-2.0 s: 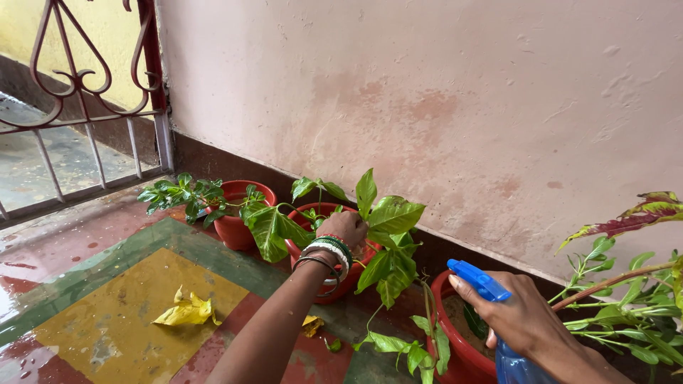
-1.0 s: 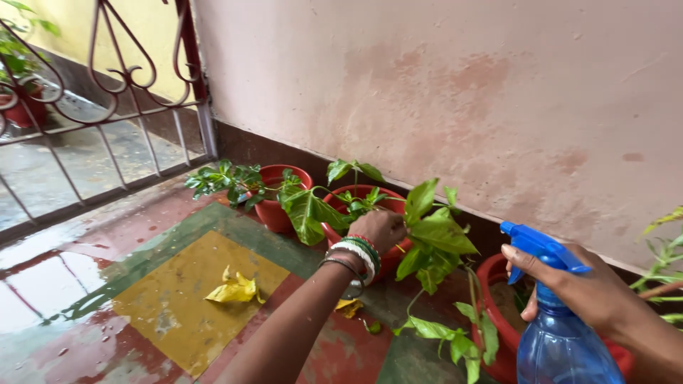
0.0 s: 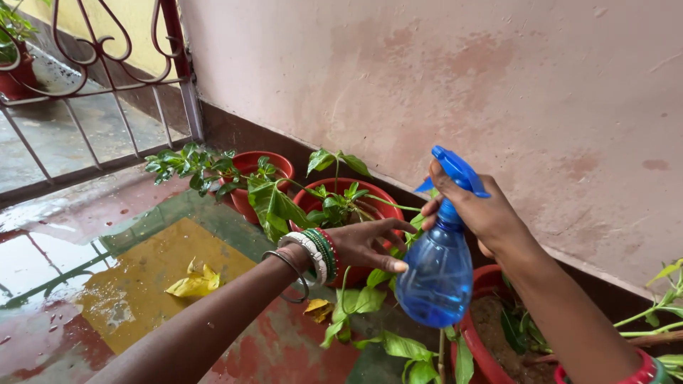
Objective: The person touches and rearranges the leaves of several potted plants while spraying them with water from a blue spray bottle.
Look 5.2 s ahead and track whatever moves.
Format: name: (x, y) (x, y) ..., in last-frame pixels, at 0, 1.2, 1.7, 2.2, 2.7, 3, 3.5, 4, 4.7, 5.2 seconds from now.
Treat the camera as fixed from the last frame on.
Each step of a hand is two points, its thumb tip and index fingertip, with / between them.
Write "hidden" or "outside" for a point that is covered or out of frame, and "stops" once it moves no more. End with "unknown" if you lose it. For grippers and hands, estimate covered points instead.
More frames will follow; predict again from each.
blue spray bottle: (442, 254) (473, 250) (544, 337) (565, 383) (563, 383) (548, 357) (513, 318) (505, 309) (497, 275) (465, 278)
broad-leaved green vine plant: (393, 261) (393, 261) (393, 261) (393, 261) (420, 279) (435, 270) (412, 266) (405, 260) (380, 260) (385, 265)
left hand: (402, 271)/(411, 230) (433, 301)/(436, 247) (451, 335)/(433, 321) (473, 337)/(467, 338) (445, 319)/(438, 324) (429, 286)/(420, 297) (427, 228)/(426, 203) (431, 223)/(411, 217) (377, 184)/(368, 189) (366, 171)/(361, 169)
right hand: (435, 166)/(428, 187) (454, 233)/(456, 226) (510, 315)/(517, 277) outside/(539, 360) outside/(527, 356) (517, 371)/(518, 332) (473, 302)/(482, 273) (468, 308)/(475, 282) (459, 256)/(459, 225) (431, 258)/(420, 222)

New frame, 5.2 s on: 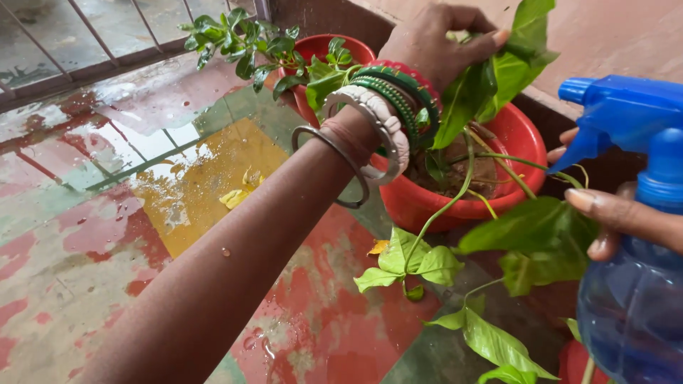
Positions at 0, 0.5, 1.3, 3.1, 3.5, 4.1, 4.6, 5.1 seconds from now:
blue spray bottle: (644, 245) (644, 251) (647, 252) outside outside outside outside outside
broad-leaved green vine plant: (512, 203) (523, 206) (540, 210) (569, 214) (563, 213) (567, 212) (579, 224) (564, 219)
right hand: (583, 202)/(576, 142) (600, 207)/(595, 149) (618, 199)/(608, 156) (672, 185)/(678, 136) (677, 193)/(680, 151) outside outside outside

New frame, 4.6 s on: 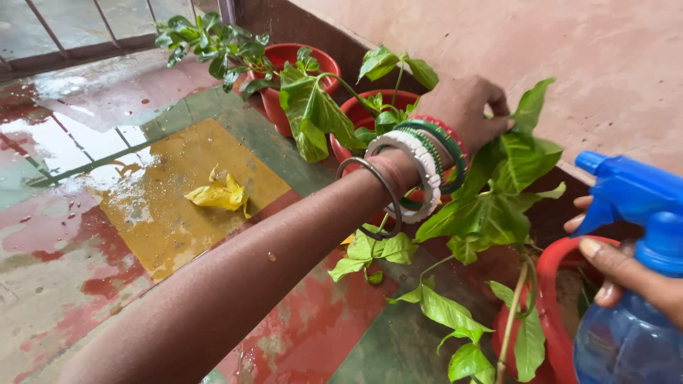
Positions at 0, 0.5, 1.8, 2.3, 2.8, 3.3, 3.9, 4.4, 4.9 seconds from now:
blue spray bottle: (646, 286) (625, 295) (656, 294) (657, 291) (633, 291) (617, 291) (605, 271) (570, 252) (527, 251)
broad-leaved green vine plant: (493, 197) (509, 197) (513, 186) (513, 191) (542, 180) (545, 178) (527, 175) stops
left hand: (510, 124)/(501, 120) (499, 144)/(487, 135) (481, 140)/(470, 136) (482, 147)/(474, 143) (502, 132)/(496, 128) (505, 125)/(496, 126) (477, 101)/(469, 101) (402, 104)/(411, 104) (407, 132)/(415, 132)
right hand: (590, 247)/(585, 208) (567, 271)/(576, 255) (591, 280)/(595, 249) (595, 271)/(602, 258) (579, 279)/(593, 266) (570, 281)/(582, 270) (552, 259)/(566, 250) (509, 235)/(532, 234) (472, 220)/(491, 225)

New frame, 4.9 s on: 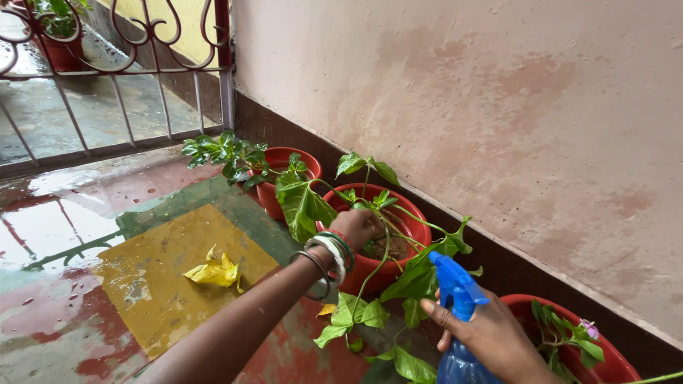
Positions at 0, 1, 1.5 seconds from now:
blue spray bottle: (463, 325) (562, 383) outside
broad-leaved green vine plant: (423, 271) (423, 271) (459, 290)
left hand: (373, 228)/(380, 227) (415, 278)/(416, 275) (419, 318)/(417, 307)
right hand: (421, 302)/(438, 306) (517, 359)/(521, 348) (538, 371)/(546, 364)

